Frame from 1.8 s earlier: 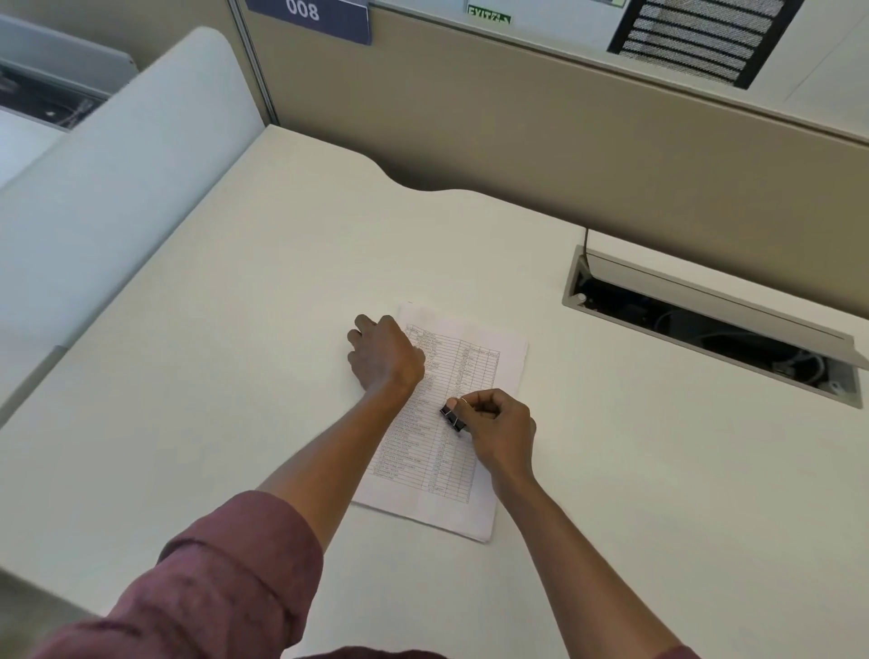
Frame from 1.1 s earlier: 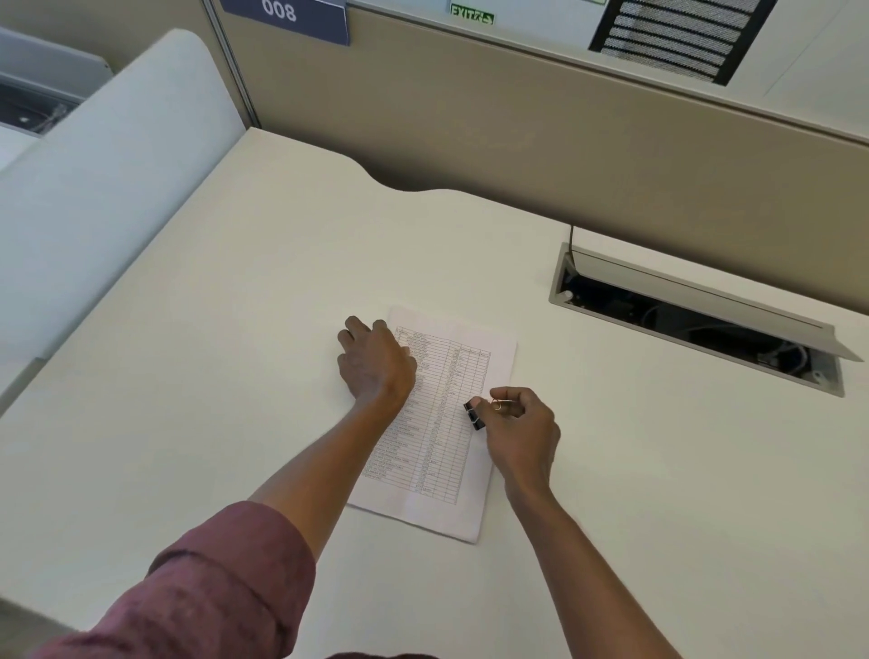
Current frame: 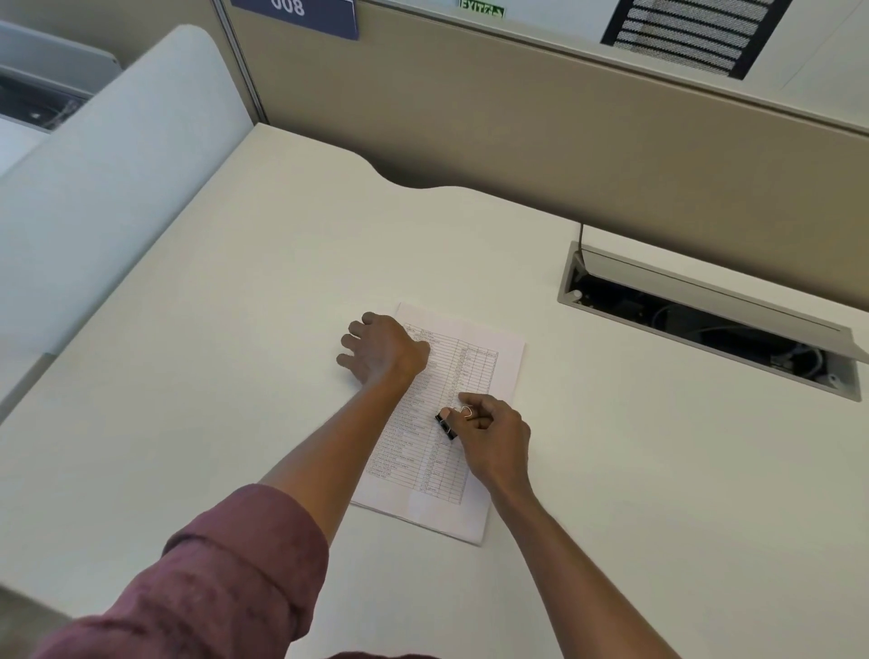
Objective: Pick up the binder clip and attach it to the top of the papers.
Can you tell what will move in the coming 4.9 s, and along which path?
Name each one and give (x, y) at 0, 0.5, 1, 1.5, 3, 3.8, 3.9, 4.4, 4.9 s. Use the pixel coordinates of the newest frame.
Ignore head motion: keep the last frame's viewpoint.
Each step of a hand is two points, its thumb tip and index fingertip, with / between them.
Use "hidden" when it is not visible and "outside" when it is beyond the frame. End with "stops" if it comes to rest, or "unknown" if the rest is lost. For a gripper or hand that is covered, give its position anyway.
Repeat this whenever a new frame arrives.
black binder clip: (447, 425) (447, 426) (451, 418) (435, 308) (414, 307) (384, 296) (380, 296) (404, 304) (405, 305)
stack of printed papers: (436, 421) (433, 418) (422, 418) (418, 420) (421, 419) (413, 405) (411, 406) (438, 417) (433, 416)
left hand: (419, 344)/(371, 333) (417, 337)/(370, 328) (404, 336)/(393, 337) (403, 334)/(392, 332) (403, 339)/(392, 335) (371, 325)/(373, 330) (367, 324)/(371, 329) (392, 334)/(401, 338) (396, 342)/(404, 337)
right hand: (445, 410)/(461, 399) (443, 410)/(460, 399) (454, 405)/(466, 397) (443, 310)/(447, 290) (417, 305)/(416, 293) (488, 344)/(494, 330) (487, 351)/(497, 345) (497, 389)/(500, 372) (495, 306)/(517, 291)

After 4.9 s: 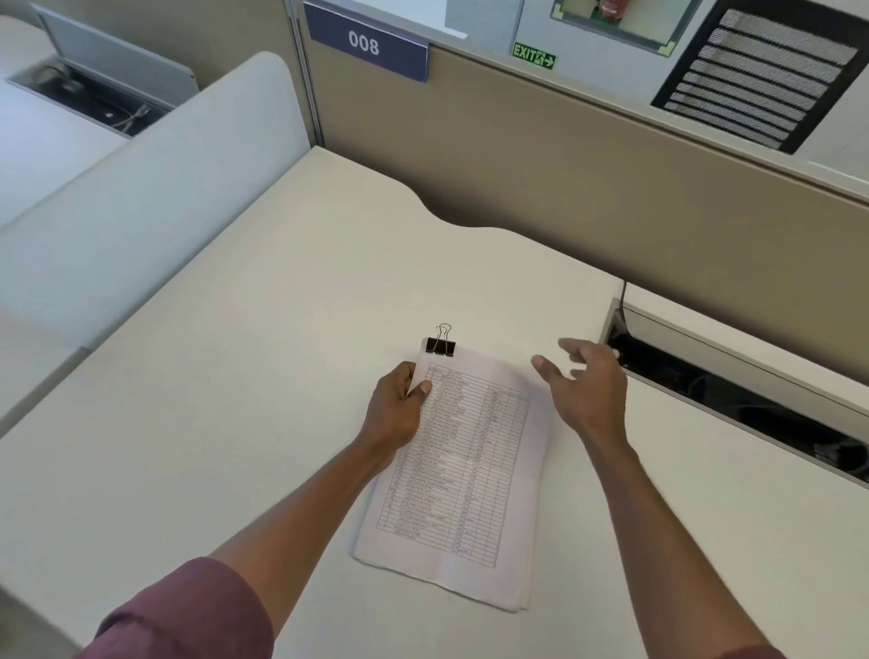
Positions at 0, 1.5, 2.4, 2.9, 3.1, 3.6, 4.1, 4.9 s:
black binder clip: (440, 345) (446, 348) (436, 343) (460, 341) (473, 339) (487, 290) (509, 235) (512, 238)
stack of printed papers: (458, 467) (458, 472) (461, 463) (480, 461) (485, 457) (497, 404) (515, 327) (520, 329)
left hand: (426, 383)/(435, 378) (428, 380)/(433, 377) (423, 382)/(433, 375) (434, 404)/(434, 404) (419, 439)/(423, 432) (438, 390)/(436, 371) (469, 310)/(464, 296) (473, 316)/(470, 293)
right hand: (533, 359)/(557, 346) (446, 337)/(448, 331) (529, 431)/(532, 419) (536, 473)/(545, 465) (544, 470)/(550, 465) (562, 417)/(559, 416) (567, 331)/(569, 334) (555, 366)/(564, 348)

